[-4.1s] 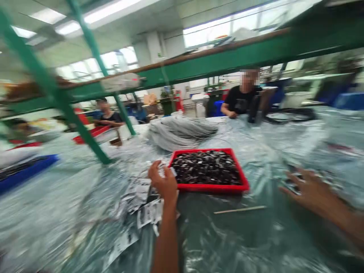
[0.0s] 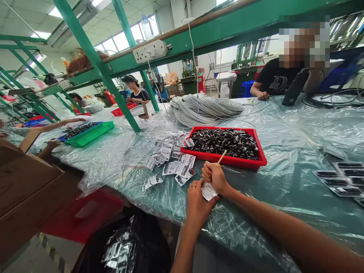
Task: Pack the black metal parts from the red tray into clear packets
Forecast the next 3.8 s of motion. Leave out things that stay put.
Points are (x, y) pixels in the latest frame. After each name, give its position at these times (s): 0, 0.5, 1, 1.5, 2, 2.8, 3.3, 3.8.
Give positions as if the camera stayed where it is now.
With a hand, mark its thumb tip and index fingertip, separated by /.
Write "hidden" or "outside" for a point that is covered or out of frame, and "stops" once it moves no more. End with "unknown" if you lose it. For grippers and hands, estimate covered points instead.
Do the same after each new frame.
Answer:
thin wooden stick: (220, 161) (223, 164) (222, 158) (227, 162) (226, 187) stops
clear packet with white card: (209, 191) (209, 193) (213, 191) (215, 192) (207, 154) (205, 141) (203, 138) (206, 141)
left hand: (214, 196)/(207, 185) (215, 196)/(207, 183) (219, 192)/(211, 184) (220, 198)/(210, 185) (207, 154)/(207, 156) (203, 140)/(200, 137) (206, 139)/(202, 136) (205, 138)/(204, 137)
right hand: (204, 163)/(213, 175) (207, 170)/(219, 179) (205, 163)/(214, 174) (226, 175)/(233, 182) (213, 159)/(205, 152) (220, 130)/(217, 128) (206, 142)/(204, 138) (212, 139)/(209, 143)

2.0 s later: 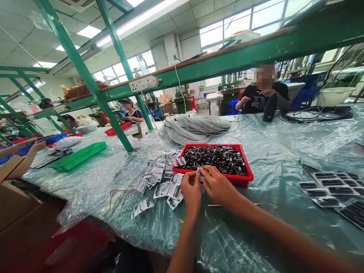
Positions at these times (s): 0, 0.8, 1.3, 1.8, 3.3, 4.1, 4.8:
clear packet with white card: (198, 173) (197, 160) (194, 156) (198, 159) (196, 153) (193, 155) (164, 172)
left hand: (199, 173)/(199, 174) (195, 158)/(192, 155) (197, 157)/(194, 154) (196, 157)/(195, 156) (192, 155)/(191, 152) (193, 157)/(189, 155) (162, 175)/(158, 177)
right hand: (205, 178)/(197, 171) (209, 148)/(208, 146) (198, 161)/(196, 156) (203, 158)/(201, 161) (198, 159)/(195, 152) (193, 162)/(194, 163) (189, 160)/(191, 165)

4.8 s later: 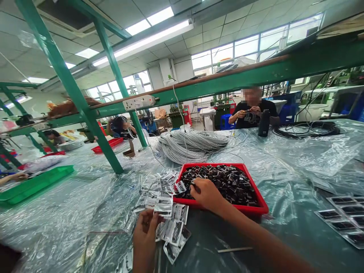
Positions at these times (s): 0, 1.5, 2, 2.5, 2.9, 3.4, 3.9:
thin wooden stick: (235, 249) hidden hidden (227, 230) (228, 205) (226, 214) (229, 201)
clear packet with white card: hidden (332, 213) (287, 238) (232, 268) (223, 259) (220, 260) (224, 255)
left hand: (159, 210)/(153, 213) (167, 186)/(170, 180) outside/(243, 268) outside/(222, 252) outside/(218, 253) (226, 269)/(217, 254) (228, 262)/(216, 243)
right hand: (191, 187)/(193, 193) (327, 222)/(330, 215) unknown

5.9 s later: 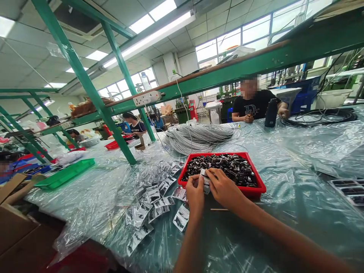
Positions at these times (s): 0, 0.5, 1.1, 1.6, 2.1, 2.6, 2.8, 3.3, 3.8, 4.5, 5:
clear packet with white card: (205, 181) (204, 177) (203, 175) (198, 168) (200, 174) (195, 174) (191, 171) (196, 170) (194, 161) (191, 168) hidden
left hand: (203, 175)/(201, 175) (202, 171)/(199, 167) (199, 175)/(199, 168) (198, 169)/(193, 165) (199, 169)/(197, 167) (191, 170)/(192, 169) (186, 170)/(187, 169) (191, 166)/(193, 169) (189, 168)/(190, 168) (185, 169)/(183, 170) (169, 173)/(162, 169)
right hand: (211, 180)/(203, 172) (206, 171)/(207, 176) (212, 164)/(209, 160) (201, 172)/(196, 169) (204, 171)/(201, 172) (200, 174)/(193, 172) (203, 165)/(201, 166) (199, 164)/(200, 161) (195, 172)/(189, 166) (194, 170)/(191, 171) (227, 215)/(227, 214)

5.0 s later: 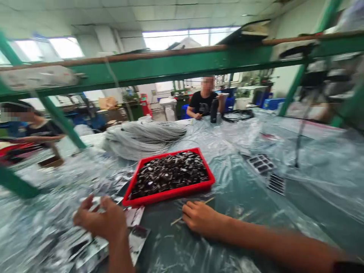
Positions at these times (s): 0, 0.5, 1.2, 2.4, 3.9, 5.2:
thin wooden stick: (181, 218) (191, 223) (207, 232) (169, 207) (187, 191) (190, 230)
clear packet with white card: hidden hidden (164, 235) (176, 249) (181, 240) (151, 185)
clear packet with pinkish card: hidden (259, 161) (188, 233) (192, 212) stops
right hand: (187, 223)/(187, 222) (260, 163)/(267, 160) (205, 226)/(191, 220) (154, 217)/(172, 229) (170, 197)/(183, 208) (152, 187)/(146, 182)

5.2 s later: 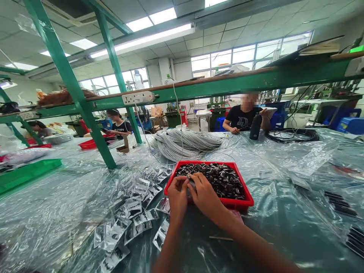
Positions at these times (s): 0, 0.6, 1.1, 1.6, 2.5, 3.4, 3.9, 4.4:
thin wooden stick: (222, 238) (222, 238) (222, 238) (222, 238) (222, 238) (222, 238) (222, 238) (289, 247)
clear packet with white card: (189, 182) (183, 185) (184, 186) (183, 189) (181, 183) (179, 181) hidden hidden
left hand: (189, 180)/(186, 180) (179, 182)/(177, 178) (180, 181)/(178, 176) (181, 184)/(181, 183) (176, 180)/(177, 178) (180, 182)/(179, 185) (147, 187)/(142, 181) (226, 231)/(227, 220)
right hand: (190, 184)/(186, 178) (193, 173)/(188, 168) (182, 183)/(179, 182) (185, 187)/(180, 186) (182, 185)/(180, 175) (182, 185)/(179, 185) (199, 210)/(193, 208) (289, 251)/(285, 255)

